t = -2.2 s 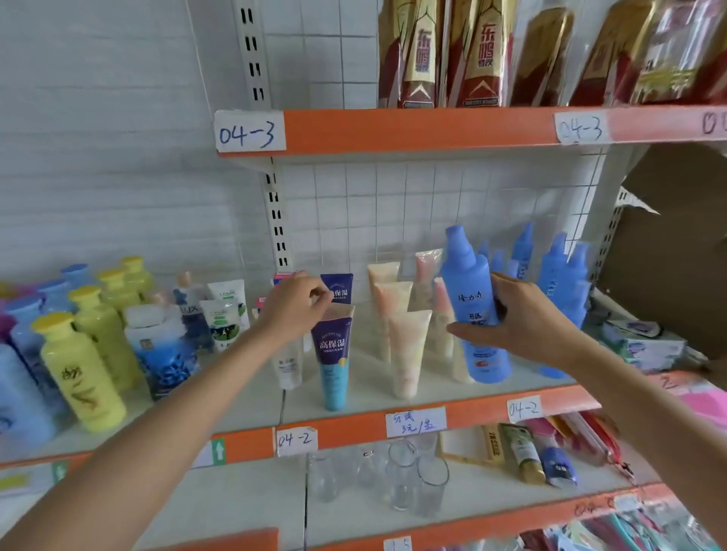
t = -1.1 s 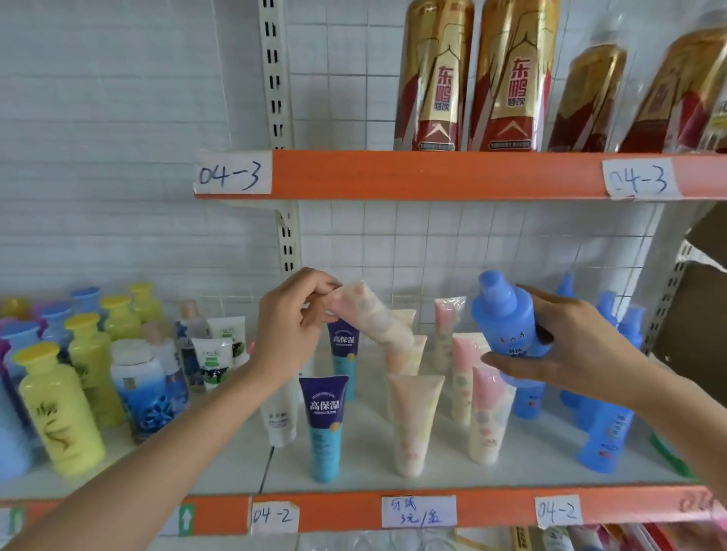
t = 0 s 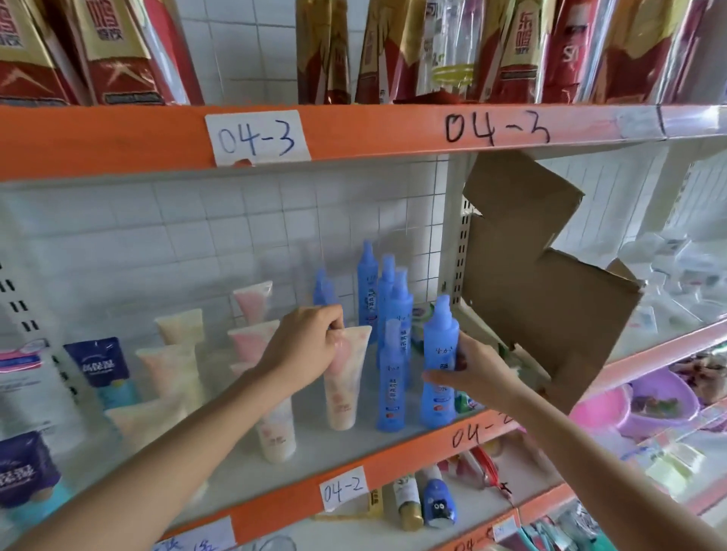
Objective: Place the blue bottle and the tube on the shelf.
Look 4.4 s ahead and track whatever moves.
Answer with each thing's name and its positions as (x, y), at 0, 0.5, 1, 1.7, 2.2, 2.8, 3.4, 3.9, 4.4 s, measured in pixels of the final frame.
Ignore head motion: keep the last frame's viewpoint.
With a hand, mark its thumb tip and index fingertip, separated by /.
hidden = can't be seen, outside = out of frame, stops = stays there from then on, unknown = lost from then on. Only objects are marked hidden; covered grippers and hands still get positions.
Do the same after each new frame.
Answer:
large blue spray bottle: (440, 366) (435, 357) (421, 355) (418, 343) stops
pink and cream tube: (344, 377) (355, 390) (344, 393) (342, 393) (335, 387) (246, 291) (245, 323) hidden hidden
small blue spray bottle: (392, 378) (392, 378) (392, 378) (392, 378) (392, 378) (392, 378) (392, 378) (392, 378) (370, 370)
left hand: (331, 331)/(335, 336) (365, 386)/(346, 366) (377, 420)/(352, 398) (358, 433)/(349, 415) (227, 307)/(237, 303) (183, 317)/(193, 311) (205, 330)/(210, 313) (319, 303)/(316, 284) (334, 305)/(333, 293)
right hand: (423, 374)/(433, 358) (419, 371)/(420, 337) (407, 366)/(409, 346) (351, 376)/(343, 339) (330, 363)/(328, 350) (256, 268)/(255, 259) (243, 313)/(240, 311) (337, 272)/(332, 272) (370, 327)/(367, 336)

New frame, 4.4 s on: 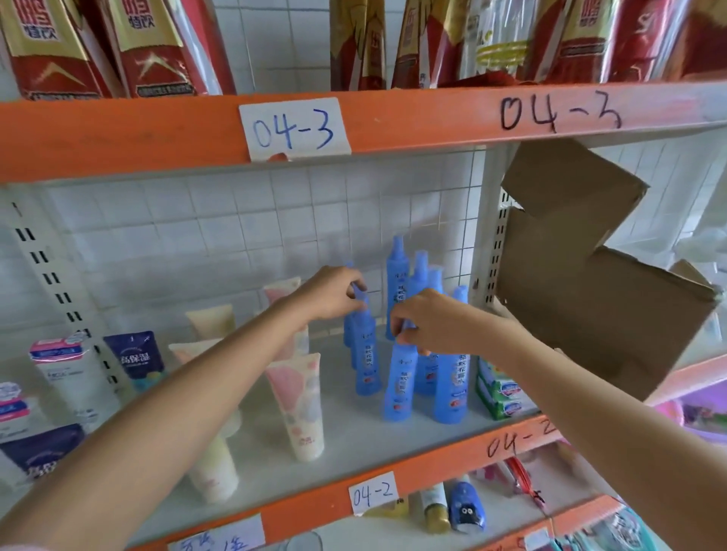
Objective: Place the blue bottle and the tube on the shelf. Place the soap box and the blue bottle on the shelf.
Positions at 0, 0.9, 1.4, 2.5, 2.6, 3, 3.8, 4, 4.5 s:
large blue spray bottle: (454, 366) (454, 366) (449, 355) (442, 355) (441, 354) (445, 354) stops
small blue spray bottle: (401, 373) (375, 371) stops
green and white soap box: (505, 389) (505, 389) (513, 375) (498, 371) (494, 370) (496, 368) (528, 379) stops
green and white soap box: (484, 330) (484, 330) (484, 330) (484, 330) (484, 330) (484, 330) (473, 325) (476, 324) (469, 326)
left hand: (364, 304)/(363, 291) (446, 348)/(437, 329) (465, 393)/(448, 370) (458, 396)/(440, 375) (457, 397)/(438, 374) (458, 398)/(433, 379) (494, 341)/(475, 325) (469, 327)/(444, 317) (447, 328)/(446, 322)
right hand: (403, 329)/(399, 338) (478, 316)/(486, 310) (512, 393)/(498, 341) (476, 391)/(471, 353) (474, 388)/(474, 348) (472, 383)/(471, 349) (486, 325)/(484, 313) (483, 320)/(483, 323) (483, 317)/(470, 322)

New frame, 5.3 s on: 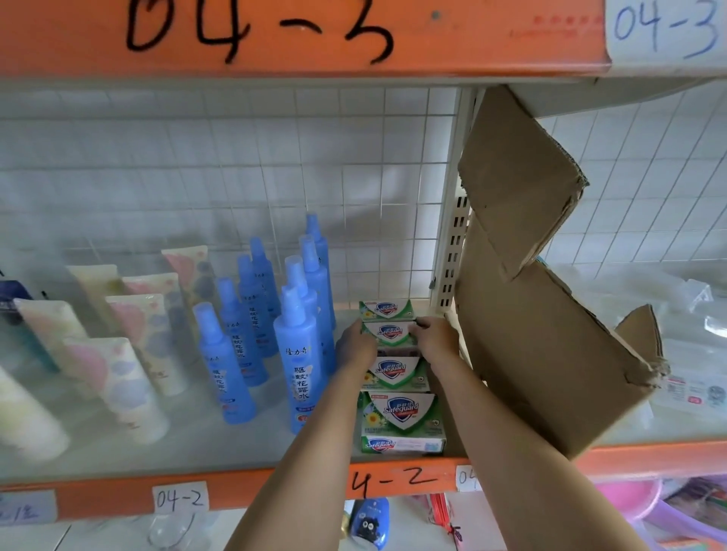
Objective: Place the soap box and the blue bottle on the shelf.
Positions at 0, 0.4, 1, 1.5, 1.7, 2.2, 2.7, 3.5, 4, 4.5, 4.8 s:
large blue spray bottle: (300, 361) (300, 361) (300, 361) (300, 361) (300, 361) (300, 361) (300, 361) (299, 367) (307, 372) stops
green and white soap box: (402, 416) (402, 416) (404, 415) (400, 415) (403, 412) (404, 400) stops
large blue spray bottle: (304, 307) (304, 307) (304, 307) (304, 307) (304, 307) (304, 307) (304, 307) (288, 302) (286, 300) (264, 327) (291, 325)
large blue spray bottle: (317, 284) (317, 284) (317, 284) (317, 284) (317, 284) (317, 284) (317, 284) (317, 284) (317, 284) (317, 284) (308, 271)
left hand: (363, 337)/(379, 323) (369, 337)/(385, 342) (372, 374)/(384, 350) (376, 405)/(388, 380) (381, 418)/(387, 378) (387, 409)/(385, 371) (318, 404)/(323, 388) (309, 338)/(298, 313) (309, 343)/(305, 323) (275, 299)/(275, 295) (294, 302)/(296, 283)
right hand: (414, 324)/(411, 324) (416, 329)/(412, 333) (425, 369)/(415, 371) (421, 401)/(419, 377) (416, 415)/(426, 377) (424, 397)/(426, 364) (387, 386)/(380, 350) (284, 268)/(280, 254) (301, 278)/(303, 270) (311, 238)/(306, 226) (306, 250)/(301, 242)

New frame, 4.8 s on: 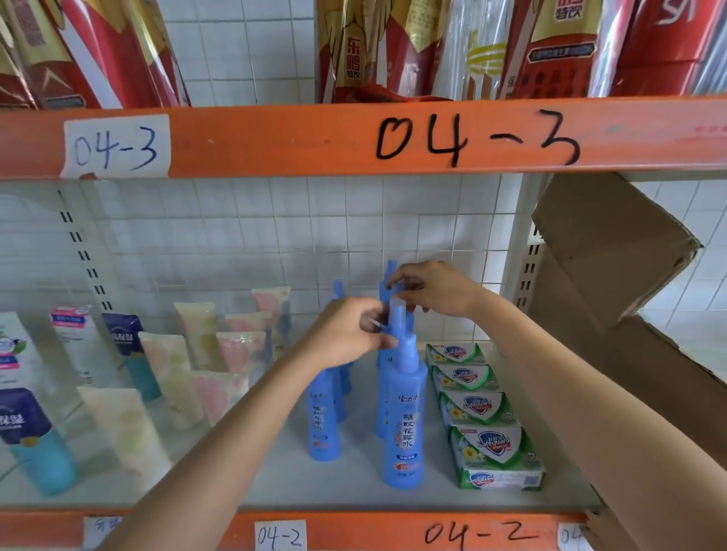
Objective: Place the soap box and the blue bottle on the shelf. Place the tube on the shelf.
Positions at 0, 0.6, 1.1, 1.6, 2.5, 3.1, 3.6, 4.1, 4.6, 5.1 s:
large blue spray bottle: (392, 312) (394, 312) (395, 311) (388, 330) (392, 325) (390, 332) stops
left hand: (393, 343)/(395, 325) (400, 340)/(389, 336) (390, 342)/(393, 329) (390, 313)/(384, 299) (393, 313)/(390, 314) (307, 309)/(311, 302) (235, 317)/(243, 310) (171, 315)/(185, 308) (181, 305)/(185, 290) (193, 318)/(186, 315)
right hand: (399, 294)/(390, 286) (398, 295)/(393, 289) (398, 298)/(391, 288) (391, 296)/(389, 285) (396, 295)/(395, 287) (354, 286)/(347, 283) (264, 344)/(264, 335) (224, 311)/(232, 313) (261, 326)/(272, 325) (247, 321)/(263, 313)

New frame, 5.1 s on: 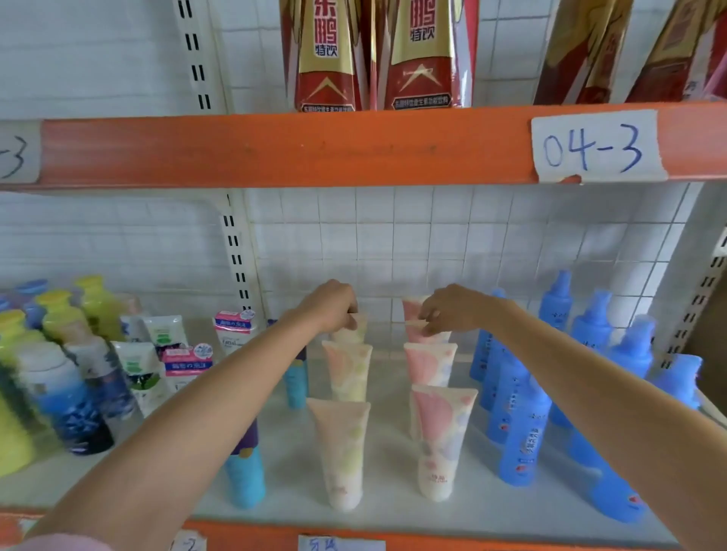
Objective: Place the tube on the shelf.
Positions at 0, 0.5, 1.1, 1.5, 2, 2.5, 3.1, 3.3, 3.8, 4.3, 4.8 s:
yellow and cream tube: (350, 334) (349, 324) (334, 328) (343, 326) (345, 341) (335, 342) stops
yellow and peach tube: (348, 375) (346, 370) (342, 380) (344, 380) (345, 389) stops
purple and teal tube: (244, 460) (244, 460) (244, 460) (244, 460) (244, 460) (244, 460) (244, 460) (240, 446) (274, 412) stops
purple and teal tube: (294, 369) (294, 369) (294, 369) (294, 369) (294, 369) (294, 369) (282, 357) (280, 357) (291, 345) (269, 377) (269, 377)
white facial cleanser tube with pink top: (190, 369) (190, 369) (190, 369) (190, 369) (190, 369) (190, 369) (190, 369) (190, 369) (190, 369) (190, 369) (199, 403)
left hand: (353, 325)/(343, 322) (337, 310)/(339, 319) (320, 322)/(331, 311) (345, 326)/(334, 324) (337, 337)/(343, 334) (326, 318)/(331, 309) (221, 386)/(234, 364) (238, 415)/(244, 401) (267, 376)/(270, 372) (222, 336)/(228, 333) (151, 359)/(147, 357)
right hand: (420, 331)/(424, 322) (347, 357)/(362, 351) (341, 371)/(363, 361) (340, 370)/(343, 365) (422, 337)/(417, 322) (355, 321)/(351, 311) (276, 337)/(284, 333) (273, 341)/(281, 340) (282, 336)/(293, 332) (247, 324)/(250, 319) (188, 363)/(207, 356)

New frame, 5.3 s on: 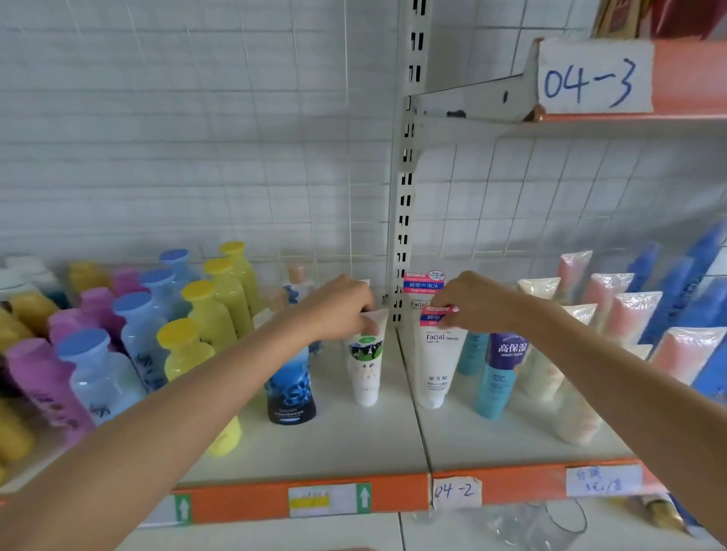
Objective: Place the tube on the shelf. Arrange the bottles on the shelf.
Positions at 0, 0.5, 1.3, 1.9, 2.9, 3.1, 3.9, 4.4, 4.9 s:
blue patterned bottle with white cap: (289, 375) (289, 375) (289, 375) (289, 375) (241, 318) (179, 250) outside outside outside
left hand: (379, 328)/(360, 330) (375, 332)/(364, 332) (206, 286)/(214, 281) (215, 285)/(225, 280) (98, 260)/(115, 255) (56, 252)/(71, 248) outside outside outside
right hand: (433, 321)/(450, 318) (428, 326)/(428, 312) (277, 292)/(273, 279) (280, 292)/(274, 287) (215, 282)/(239, 263) (146, 212)/(178, 191) outside outside outside

